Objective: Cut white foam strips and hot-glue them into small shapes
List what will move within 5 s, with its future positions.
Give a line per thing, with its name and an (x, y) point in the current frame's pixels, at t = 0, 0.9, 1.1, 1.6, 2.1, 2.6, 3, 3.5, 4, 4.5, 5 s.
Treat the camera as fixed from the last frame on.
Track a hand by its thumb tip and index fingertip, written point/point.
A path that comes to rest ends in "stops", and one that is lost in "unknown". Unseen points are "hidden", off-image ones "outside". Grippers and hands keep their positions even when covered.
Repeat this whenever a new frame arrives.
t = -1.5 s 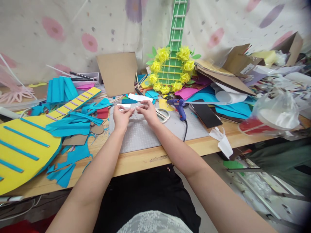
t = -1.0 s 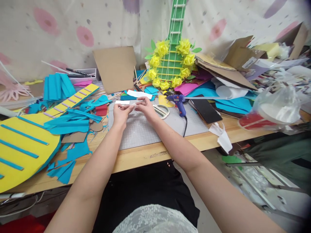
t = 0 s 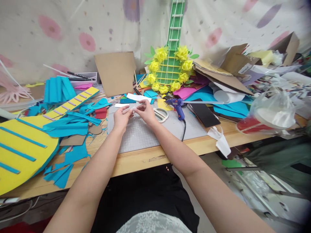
blue hot glue gun: (177, 105) (177, 105) (177, 105) (177, 105) (177, 105) (177, 105) (177, 105) (176, 105) (182, 95) (144, 104) (144, 107)
small white foam strip: (133, 107) (133, 107) (133, 107) (131, 109) (133, 109) (131, 110) (128, 111) (123, 109) stops
left hand: (132, 110)/(130, 106) (133, 109)/(121, 109) (134, 109)/(121, 109) (132, 109)/(120, 109) (131, 107)/(124, 108) (131, 108)/(121, 108) (128, 108)/(118, 108) (122, 107)/(113, 109) stops
right hand: (134, 109)/(139, 104) (134, 109)/(139, 104) (134, 109)/(139, 104) (131, 113)/(135, 106) (133, 111)/(139, 106) (132, 114)/(136, 107) (136, 112)/(140, 108) (175, 112)/(183, 115) (174, 96)/(175, 99) (138, 108)/(142, 112) (138, 112)/(140, 110)

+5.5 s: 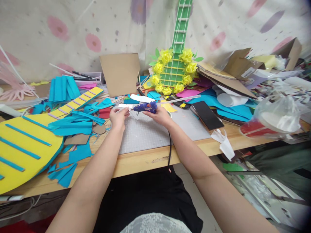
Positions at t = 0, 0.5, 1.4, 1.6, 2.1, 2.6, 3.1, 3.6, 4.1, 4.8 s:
blue hot glue gun: (148, 107) (149, 107) (156, 102) (156, 102) (157, 102) (167, 96) (176, 103) stops
left hand: (127, 108)/(119, 109) (129, 108)/(121, 108) (132, 107)/(125, 109) (132, 107)/(127, 108) (131, 105)/(126, 108) (129, 105)/(123, 109) (130, 105)/(126, 107) (130, 104)/(126, 107) (130, 102)/(126, 108) (133, 105)/(131, 109)
right hand: (143, 112)/(144, 110) (143, 111)/(145, 109) (152, 102)/(152, 110) (152, 102)/(152, 110) (153, 101)/(153, 109) (162, 97)/(162, 104) (171, 108)/(176, 107) (145, 115)/(151, 114) (129, 110)/(132, 113) (132, 116)/(134, 115)

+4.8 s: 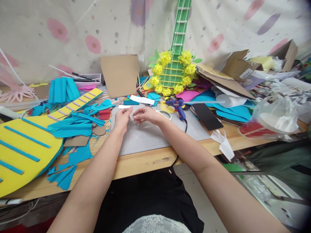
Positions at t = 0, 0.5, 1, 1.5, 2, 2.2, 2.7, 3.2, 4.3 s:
blue hot glue gun: (178, 106) (178, 106) (178, 106) (178, 106) (178, 106) (178, 106) (178, 106) (177, 104) (150, 107)
right hand: (132, 118)/(134, 116) (133, 113)/(135, 114) (134, 113)/(135, 113) (134, 112)/(136, 112) (135, 111)/(136, 113) (134, 111)/(135, 113) (167, 110)/(166, 113) (172, 108)/(175, 109) (143, 111)/(147, 114)

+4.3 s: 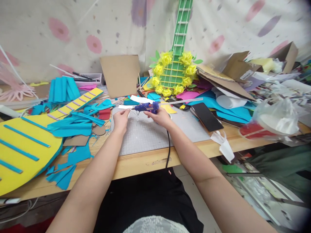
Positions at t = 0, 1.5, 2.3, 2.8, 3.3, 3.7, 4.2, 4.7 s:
blue hot glue gun: (150, 107) (149, 107) (149, 107) (149, 108) (149, 108) (151, 108) (181, 104) (180, 107)
right hand: (143, 112)/(147, 114) (143, 112)/(145, 111) (143, 112)/(146, 111) (143, 113)/(145, 110) (144, 113)/(146, 111) (146, 113)/(148, 110) (176, 106)/(178, 110) (177, 114)/(186, 112)

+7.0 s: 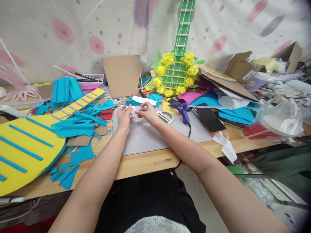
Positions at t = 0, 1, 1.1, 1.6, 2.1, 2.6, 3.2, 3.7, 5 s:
white-handled scissors: (162, 116) (162, 116) (162, 116) (162, 116) (158, 114) (156, 111) (144, 112) stops
left hand: (132, 104)/(128, 106) (126, 106)/(122, 108) (134, 109)/(130, 108) (135, 109)/(131, 108) (134, 110)/(130, 108) (133, 109)/(129, 107) (137, 112)/(132, 105) stops
right hand: (134, 111)/(141, 107) (135, 113)/(142, 109) (136, 112)/(142, 109) (150, 107)/(154, 112) (161, 118)/(161, 111) (160, 116)/(160, 111) (142, 125)/(147, 112) (142, 127)/(146, 113) (145, 120)/(147, 115)

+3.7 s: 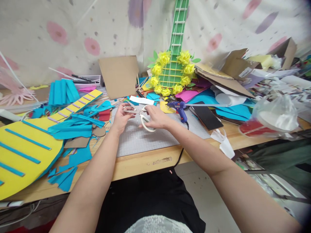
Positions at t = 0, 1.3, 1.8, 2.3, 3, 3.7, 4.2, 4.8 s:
white-handled scissors: (141, 113) (140, 112) (150, 106) (154, 108) (154, 108) (154, 108) (153, 106) (145, 114)
small white foam strip: (130, 111) (130, 110) (132, 110) (123, 106) (120, 112) hidden hidden (124, 112)
left hand: (136, 113)/(130, 105) (135, 112)/(128, 106) (134, 110)/(129, 106) (124, 108)/(119, 102) (120, 116)/(121, 107) (118, 116)/(118, 110) (118, 116)/(119, 114) (125, 114)/(126, 113)
right hand: (140, 127)/(144, 113) (143, 120)/(145, 115) (150, 112)/(153, 111) (154, 113)/(157, 113) (153, 113)/(156, 114) (154, 114)/(156, 114) (154, 114)/(156, 114) (144, 121)/(149, 118)

